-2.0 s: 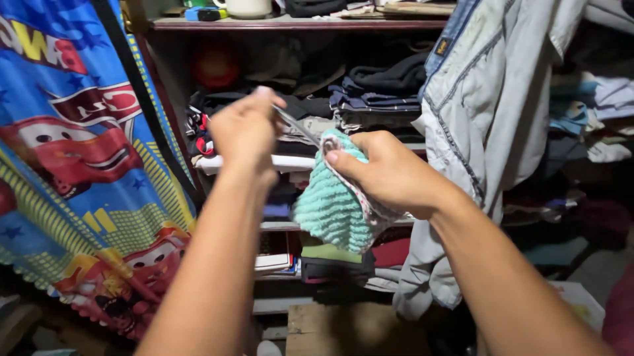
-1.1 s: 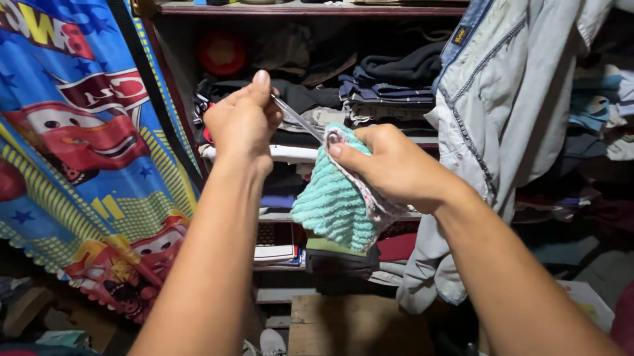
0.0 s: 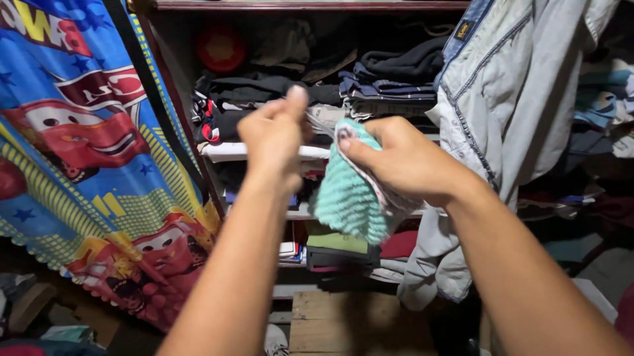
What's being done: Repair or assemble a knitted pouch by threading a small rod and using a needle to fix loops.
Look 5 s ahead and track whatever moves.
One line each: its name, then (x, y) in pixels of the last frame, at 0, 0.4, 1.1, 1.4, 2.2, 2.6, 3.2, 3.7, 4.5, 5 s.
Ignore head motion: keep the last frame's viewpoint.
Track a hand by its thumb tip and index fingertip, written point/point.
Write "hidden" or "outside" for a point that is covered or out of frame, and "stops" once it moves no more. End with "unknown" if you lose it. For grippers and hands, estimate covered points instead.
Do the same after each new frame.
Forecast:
teal and pink knitted pouch: (353, 186) (363, 179) (360, 163) (359, 150) (364, 149) (366, 162) (362, 157) (364, 158) (363, 154) (365, 149)
thin metal rod tool: (317, 122) (324, 118) (309, 105) (316, 102) (336, 102) (333, 114) (317, 102) (311, 97) (315, 97) (321, 92)
left hand: (307, 92)/(312, 107) (308, 82)/(310, 105) (289, 79)/(298, 81) (305, 72)/(305, 85) (329, 85)/(336, 90) (321, 97)/(330, 99) (302, 72)/(304, 83) (288, 60)/(291, 71) (288, 59)/(287, 68) (298, 67)/(310, 69)
right hand: (344, 144)/(344, 163) (356, 139)/(353, 160) (350, 124)/(351, 147) (352, 112)/(347, 133) (353, 114)/(347, 132) (350, 128)/(346, 145) (356, 120)/(352, 140) (358, 120)/(356, 140) (358, 118)/(357, 136) (357, 111)/(354, 131)

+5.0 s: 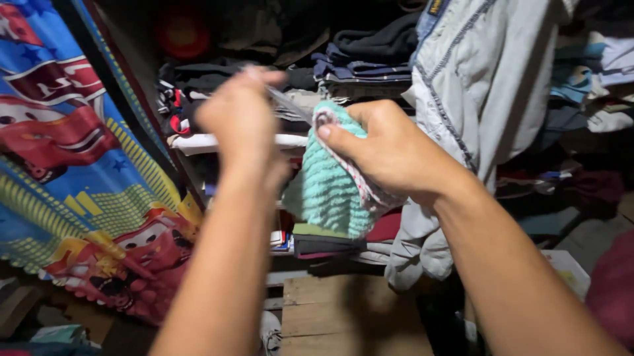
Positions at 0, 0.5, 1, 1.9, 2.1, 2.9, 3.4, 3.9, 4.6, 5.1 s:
teal and pink knitted pouch: (333, 173) (338, 165) (332, 161) (334, 172) (335, 163) (335, 170) (336, 159) (334, 164) (331, 171) (337, 170)
thin metal rod tool: (284, 100) (309, 95) (299, 90) (272, 94) (291, 98) (278, 99) (299, 84) (302, 94) (292, 98) (303, 103)
left hand: (253, 71)/(270, 73) (301, 80)/(317, 83) (280, 62)/(297, 75) (243, 58)/(251, 76) (267, 75)/(281, 74) (241, 67)/(256, 74) (282, 66)/(299, 73) (290, 77)/(304, 81) (275, 76)/(285, 78) (292, 88)/(305, 88)
right hand: (319, 129)/(320, 150) (322, 124)/(320, 142) (324, 117)/(322, 139) (327, 127)/(322, 142) (323, 124)/(318, 138) (326, 128)/(325, 145) (321, 121)/(320, 139) (319, 121)/(316, 136) (317, 126)/(313, 144) (322, 129)/(319, 148)

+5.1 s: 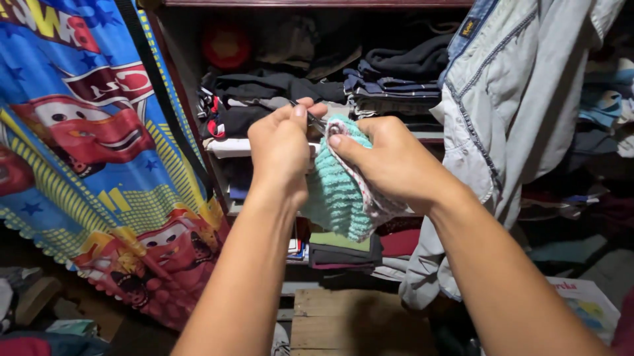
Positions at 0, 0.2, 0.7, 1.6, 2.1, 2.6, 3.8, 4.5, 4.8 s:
teal and pink knitted pouch: (345, 181) (339, 190) (340, 191) (341, 187) (345, 186) (343, 184) (372, 115) (382, 115) (376, 129)
thin metal rod tool: (312, 117) (289, 118) (294, 122) (295, 115) (312, 128) (314, 123) hidden (371, 132) (367, 144)
left hand: (303, 103)/(314, 103) (263, 84)/(268, 95) (266, 90)/(274, 100) (272, 80)/(280, 101) (292, 102)/(304, 117) (299, 96)/(316, 115) (364, 125)/(365, 148) (363, 128)/(381, 141) (360, 139)/(374, 151)
right hand: (332, 142)/(328, 159) (331, 148)/(329, 167) (331, 149)/(332, 168) (332, 144)/(332, 164) (330, 147)/(331, 166) (327, 147)/(325, 164) (398, 84)/(380, 101) (400, 76)/(393, 91) (387, 98)/(382, 114)

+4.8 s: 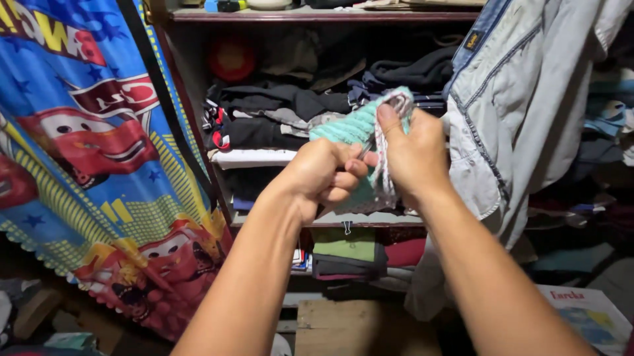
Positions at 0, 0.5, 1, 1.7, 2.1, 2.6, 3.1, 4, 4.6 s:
teal and pink knitted pouch: (371, 138) (381, 152) (377, 148) (377, 141) (381, 137) (378, 141) (380, 141) (381, 157) (353, 153)
thin metal rod tool: (363, 153) (374, 152) hidden hidden hidden hidden hidden (372, 155) (324, 119)
left hand: (355, 149)/(370, 160) (367, 162)/(372, 172) (361, 153)/(359, 148) (368, 141)/(358, 141) (369, 140)/(362, 154) (368, 147)/(359, 143) (366, 142)/(358, 146) (367, 164)/(355, 159) (309, 110)/(316, 113)
right hand: (380, 109)/(376, 124) (391, 119)/(385, 131) (392, 118)/(386, 123) (388, 111)/(383, 117) (399, 105)/(389, 111) (381, 115)/(381, 115) (393, 110)/(387, 113) (386, 128)/(383, 131) (369, 116)/(361, 125)

